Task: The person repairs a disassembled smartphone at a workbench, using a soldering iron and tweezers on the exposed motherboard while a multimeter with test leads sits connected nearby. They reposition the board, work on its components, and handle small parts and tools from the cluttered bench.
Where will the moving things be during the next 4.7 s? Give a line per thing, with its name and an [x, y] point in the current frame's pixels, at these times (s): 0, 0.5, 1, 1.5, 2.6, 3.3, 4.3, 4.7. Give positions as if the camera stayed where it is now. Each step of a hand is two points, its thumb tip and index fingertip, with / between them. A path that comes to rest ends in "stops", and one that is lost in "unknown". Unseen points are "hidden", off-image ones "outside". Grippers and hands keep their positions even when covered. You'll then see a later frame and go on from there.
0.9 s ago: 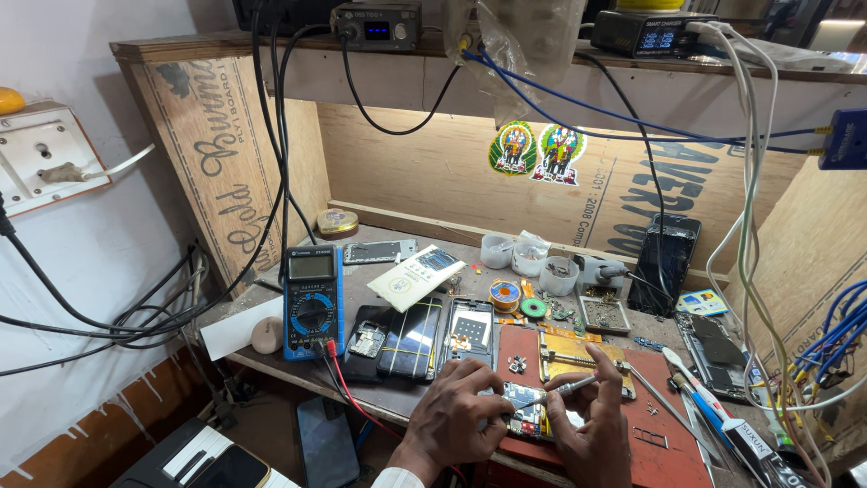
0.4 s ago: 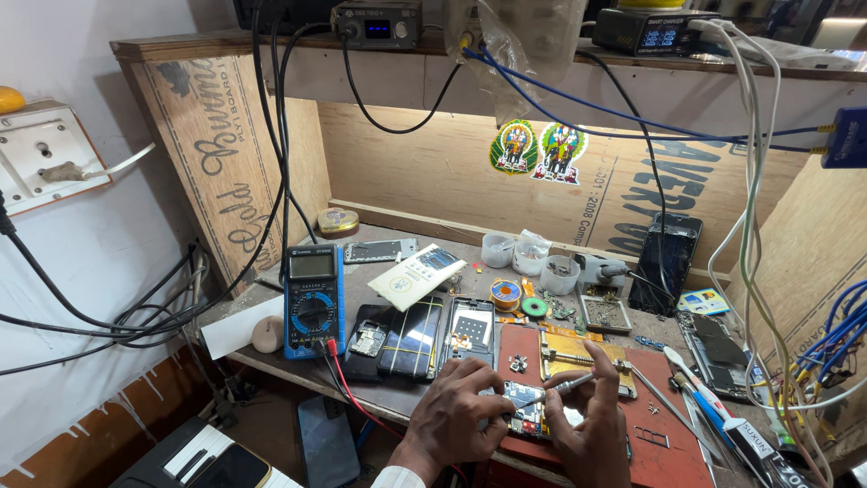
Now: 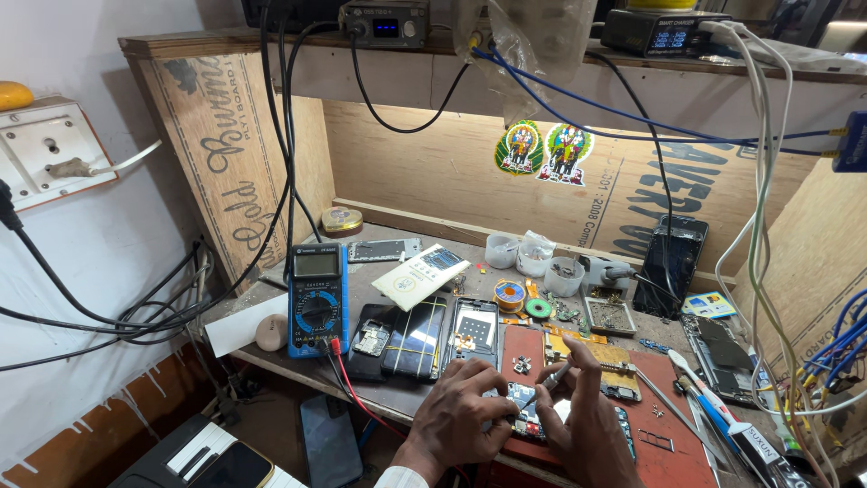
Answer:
left hand: [503, 419]/[509, 413] [507, 420]/[511, 415] [503, 414]/[509, 409] [501, 412]/[506, 407] [497, 407]/[508, 396] stops
right hand: [540, 392]/[569, 335] [539, 392]/[552, 339] [539, 395]/[553, 334] [532, 390]/[547, 334] [530, 386]/[540, 335] stops

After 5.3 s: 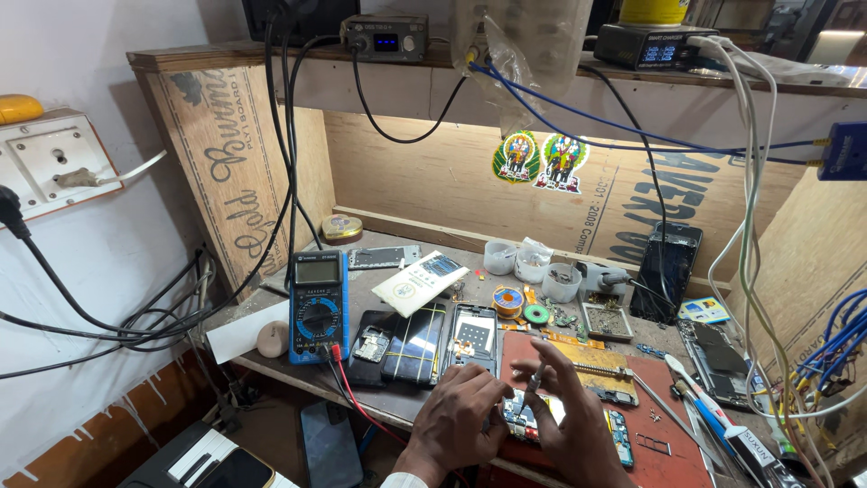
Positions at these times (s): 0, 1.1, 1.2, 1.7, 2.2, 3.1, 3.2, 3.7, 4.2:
silver precision screwdriver: [532, 384] [532, 385] [534, 383] [535, 383] [530, 382] [529, 383] [531, 383] [536, 400] [701, 402]
right hand: [524, 399]/[537, 342] [516, 396]/[532, 345] [518, 396]/[539, 341] [528, 396]/[534, 341] [521, 394]/[530, 340] [520, 396]/[531, 340] [521, 397]/[530, 341] [525, 408]/[542, 363] [703, 408]/[720, 395]

